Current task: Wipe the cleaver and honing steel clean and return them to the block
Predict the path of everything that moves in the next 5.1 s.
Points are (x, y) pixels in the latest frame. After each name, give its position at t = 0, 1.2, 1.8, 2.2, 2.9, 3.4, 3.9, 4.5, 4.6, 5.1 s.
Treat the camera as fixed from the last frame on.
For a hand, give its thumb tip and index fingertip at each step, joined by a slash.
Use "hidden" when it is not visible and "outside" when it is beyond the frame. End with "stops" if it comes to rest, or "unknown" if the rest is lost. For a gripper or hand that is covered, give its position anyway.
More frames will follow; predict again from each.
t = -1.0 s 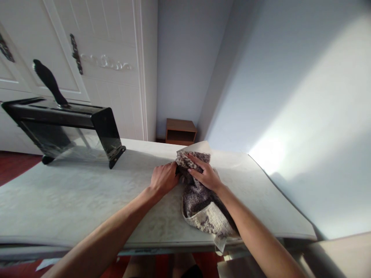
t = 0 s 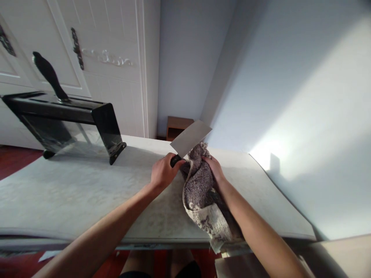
cleaver with black handle: (187, 141) (204, 147) (194, 141) (195, 141) (202, 145) (194, 142) (194, 146) (194, 144) (194, 143) (195, 139)
left hand: (183, 161)/(176, 159) (182, 169)/(180, 167) (181, 159)/(178, 166) (179, 153)/(175, 166) (181, 156)/(176, 170) (184, 159)/(177, 168) (182, 167)/(176, 165) (178, 166)/(173, 163) (179, 165)/(173, 162) (185, 163)/(178, 164)

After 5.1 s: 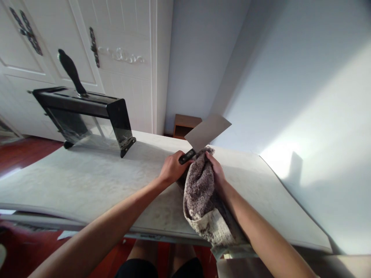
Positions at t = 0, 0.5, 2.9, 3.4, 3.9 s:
cleaver with black handle: (203, 137) (211, 142) (215, 143) (211, 148) (207, 145)
gray and cream towel: (204, 201) (200, 204) (211, 199) (215, 194) (216, 193)
left hand: (192, 160)/(185, 161) (192, 159)/(188, 169) (196, 169)/(193, 173) (192, 155)/(187, 160) (184, 146)/(180, 151)
right hand: (206, 152)/(197, 158) (195, 166)/(190, 163) (209, 152)/(208, 152) (219, 148)/(215, 153) (219, 149)/(217, 152)

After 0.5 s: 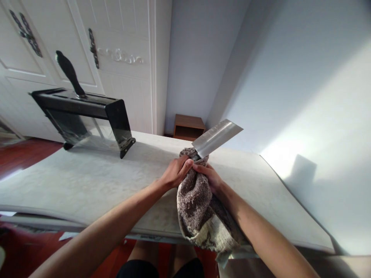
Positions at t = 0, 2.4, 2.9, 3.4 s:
gray and cream towel: (200, 205) (211, 200) (215, 194) (217, 193)
left hand: (192, 159)/(187, 169) (196, 169)/(193, 173) (192, 155)/(186, 161) (183, 146)/(180, 151)
right hand: (194, 166)/(190, 163) (209, 152)/(208, 152) (219, 148)/(215, 153) (219, 149)/(217, 152)

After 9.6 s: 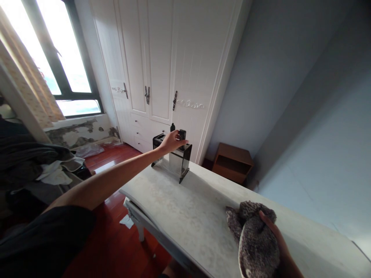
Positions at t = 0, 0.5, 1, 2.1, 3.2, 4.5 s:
gray and cream towel: hidden hidden (269, 269) (288, 274) (278, 271) outside
left hand: (188, 142)/(183, 138) (175, 138)/(172, 134) (226, 207)/(227, 204) (251, 212)/(242, 216) (242, 202)/(239, 206) (250, 220)/(240, 225)

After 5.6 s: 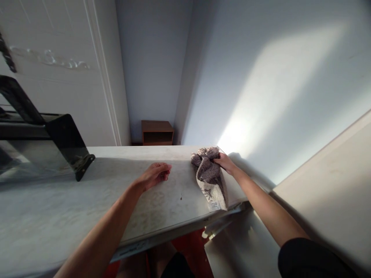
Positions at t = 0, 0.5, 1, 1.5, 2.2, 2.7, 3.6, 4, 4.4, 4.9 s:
gray and cream towel: (210, 176) (234, 173) (236, 177) (237, 178) (229, 172) (229, 172) (229, 172) hidden hidden hidden
black and clear knife block: (34, 147) (34, 147) (34, 147) (34, 147) (34, 147) (34, 147) (34, 147) (34, 147) (34, 147) outside
left hand: (172, 167)/(168, 172) (171, 167)/(168, 172) (168, 165)/(167, 169) (169, 166)/(168, 169) (165, 163)/(163, 166) (166, 162)/(163, 169) (28, 183)/(26, 188) outside outside outside
right hand: (211, 161)/(210, 156) (228, 160)/(226, 157) (218, 163)/(215, 156) (219, 165)/(210, 157) (170, 164)/(165, 164) (169, 166)/(165, 165) (161, 164)/(158, 162) (118, 164)/(115, 158) (53, 162)/(75, 138) (38, 155)/(55, 139)

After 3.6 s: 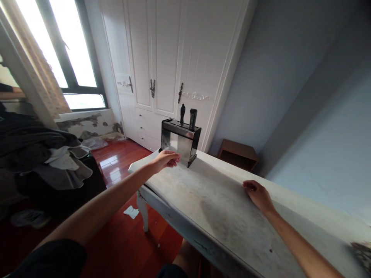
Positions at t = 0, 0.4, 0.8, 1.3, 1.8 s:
left hand: (182, 156)/(179, 158) (157, 146)/(154, 148) (157, 137)/(154, 141) (165, 138)/(166, 134) (166, 138)/(166, 136)
right hand: (247, 188)/(243, 184) (213, 167)/(212, 161) (189, 150)/(198, 140) (187, 144)/(193, 138) (191, 144)/(198, 133)

